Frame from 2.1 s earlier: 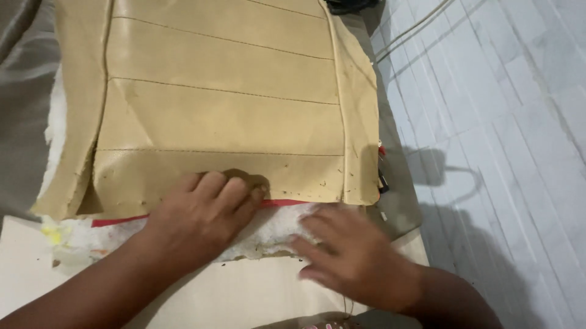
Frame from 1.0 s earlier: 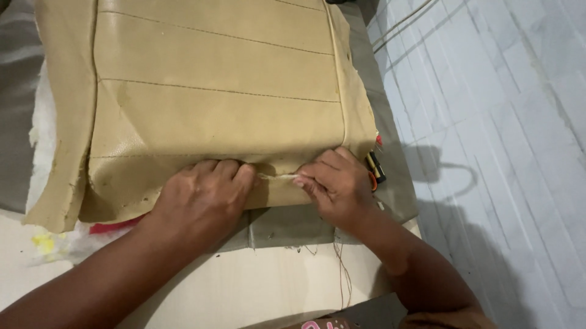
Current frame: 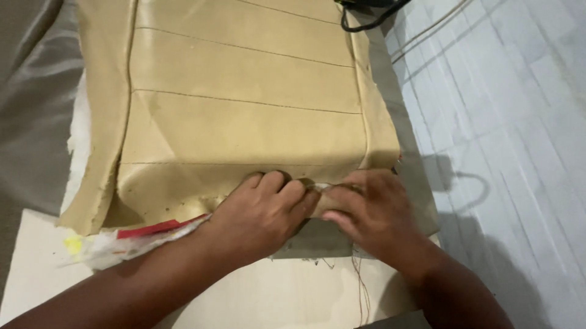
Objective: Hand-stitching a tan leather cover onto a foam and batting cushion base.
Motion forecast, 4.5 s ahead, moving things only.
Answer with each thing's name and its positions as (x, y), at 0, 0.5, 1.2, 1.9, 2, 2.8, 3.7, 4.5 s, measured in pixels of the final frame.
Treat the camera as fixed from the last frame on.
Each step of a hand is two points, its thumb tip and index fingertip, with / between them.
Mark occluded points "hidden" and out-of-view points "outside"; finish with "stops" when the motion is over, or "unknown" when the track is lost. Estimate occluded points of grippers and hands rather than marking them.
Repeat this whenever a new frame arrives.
tan leather cover: (238, 110) (238, 110) (237, 114) (237, 115) (237, 115) (238, 114) (235, 124) (235, 118)
white batting sheet: (137, 245) (133, 248) (130, 247) (131, 250) (131, 249) (132, 248) (97, 250) (153, 253)
left hand: (305, 210)/(308, 196) (310, 213)/(309, 192) (312, 206)/(312, 186) (289, 212)/(289, 214) (295, 212)/(290, 213) (298, 215)/(294, 205) (253, 219)/(243, 204) (314, 213)/(297, 217)
right hand: (325, 212)/(331, 196) (344, 209)/(343, 195) (365, 203)/(366, 199) (309, 208)/(313, 201) (302, 217)/(314, 201) (307, 205)/(310, 204) (268, 204)/(278, 201) (327, 210)/(330, 204)

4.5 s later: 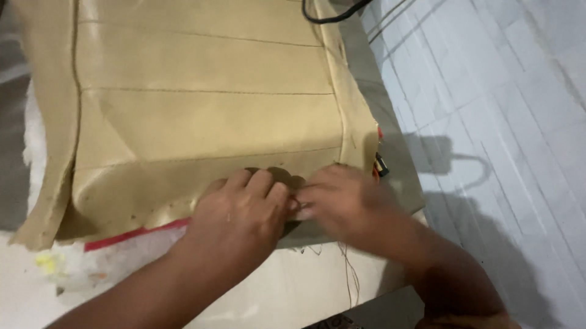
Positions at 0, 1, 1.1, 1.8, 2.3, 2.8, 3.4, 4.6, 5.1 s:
tan leather cover: (197, 110) (203, 108) (201, 107) (201, 108) (201, 112) (211, 109) (209, 107) (207, 117) (208, 114)
white batting sheet: (124, 258) (131, 250) (127, 252) (160, 253) (171, 250) stops
left hand: (290, 201)/(273, 206) (296, 187)/(293, 187) (295, 187)/(293, 184) (312, 243)/(318, 227) (303, 221)/(313, 201) (292, 211)/(305, 213) (306, 192)/(317, 203) (301, 192)/(313, 204) (302, 192)/(318, 212)
right hand: (304, 197)/(306, 190) (379, 145)/(385, 150) (392, 138)/(389, 139) (335, 181)/(326, 180) (319, 189)/(317, 192) (321, 189)/(325, 189) (358, 172)/(342, 164) (344, 182)/(335, 185) (350, 178)/(341, 182)

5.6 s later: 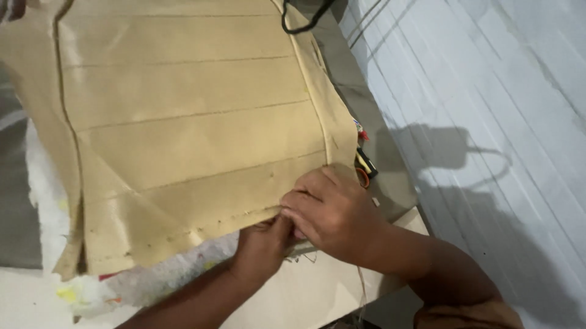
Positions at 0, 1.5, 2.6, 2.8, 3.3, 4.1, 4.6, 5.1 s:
brown thread: (362, 285) (306, 256) (319, 266) (319, 267) (319, 267) (313, 274) (297, 267) (305, 270)
left hand: (291, 210)/(294, 232) (285, 208)/(303, 220) (296, 207)/(306, 208) (295, 207)/(307, 212) (295, 206)/(307, 211) (278, 209)/(287, 219) (273, 205)/(293, 224) (268, 208)/(271, 227)
right hand: (285, 204)/(289, 201) (301, 205)/(305, 205) (332, 197)/(310, 192) (336, 198)/(324, 206) (325, 196)/(305, 196) (275, 214)/(268, 199) (317, 290)/(317, 293) (291, 223)/(291, 225)

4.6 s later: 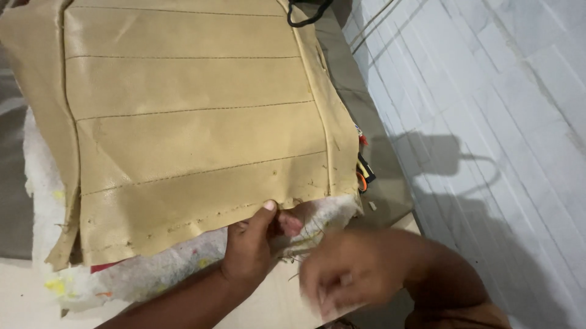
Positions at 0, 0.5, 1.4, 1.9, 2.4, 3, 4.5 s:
brown thread: (295, 265) (302, 269) (278, 224) (289, 270) (289, 270) (289, 270) (273, 273)
left hand: (272, 203)/(290, 223) (266, 206)/(268, 226) (247, 198)/(284, 219) (278, 208)/(298, 215) (280, 209)/(295, 224) (232, 216)/(257, 238) (216, 215)/(256, 224)
right hand: (314, 288)/(314, 292) (290, 221)/(290, 223) (288, 273)/(291, 277) (309, 198)/(290, 190) (292, 202)/(283, 199) (293, 200)/(281, 205) (255, 218)/(251, 213)

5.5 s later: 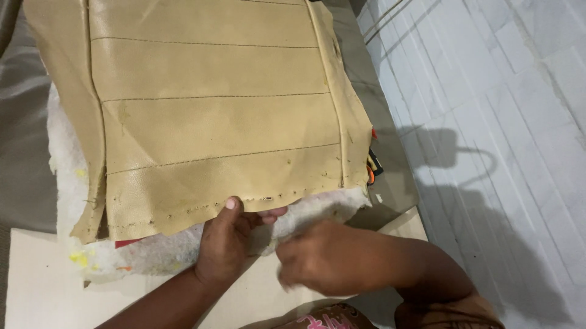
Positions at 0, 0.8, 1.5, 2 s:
left hand: (233, 199)/(249, 227) (262, 206)/(271, 201) (234, 205)/(257, 206) (238, 206)/(263, 224)
right hand: (295, 271)/(293, 276) (302, 191)/(283, 191) (286, 185)/(270, 188) (286, 182)/(274, 188)

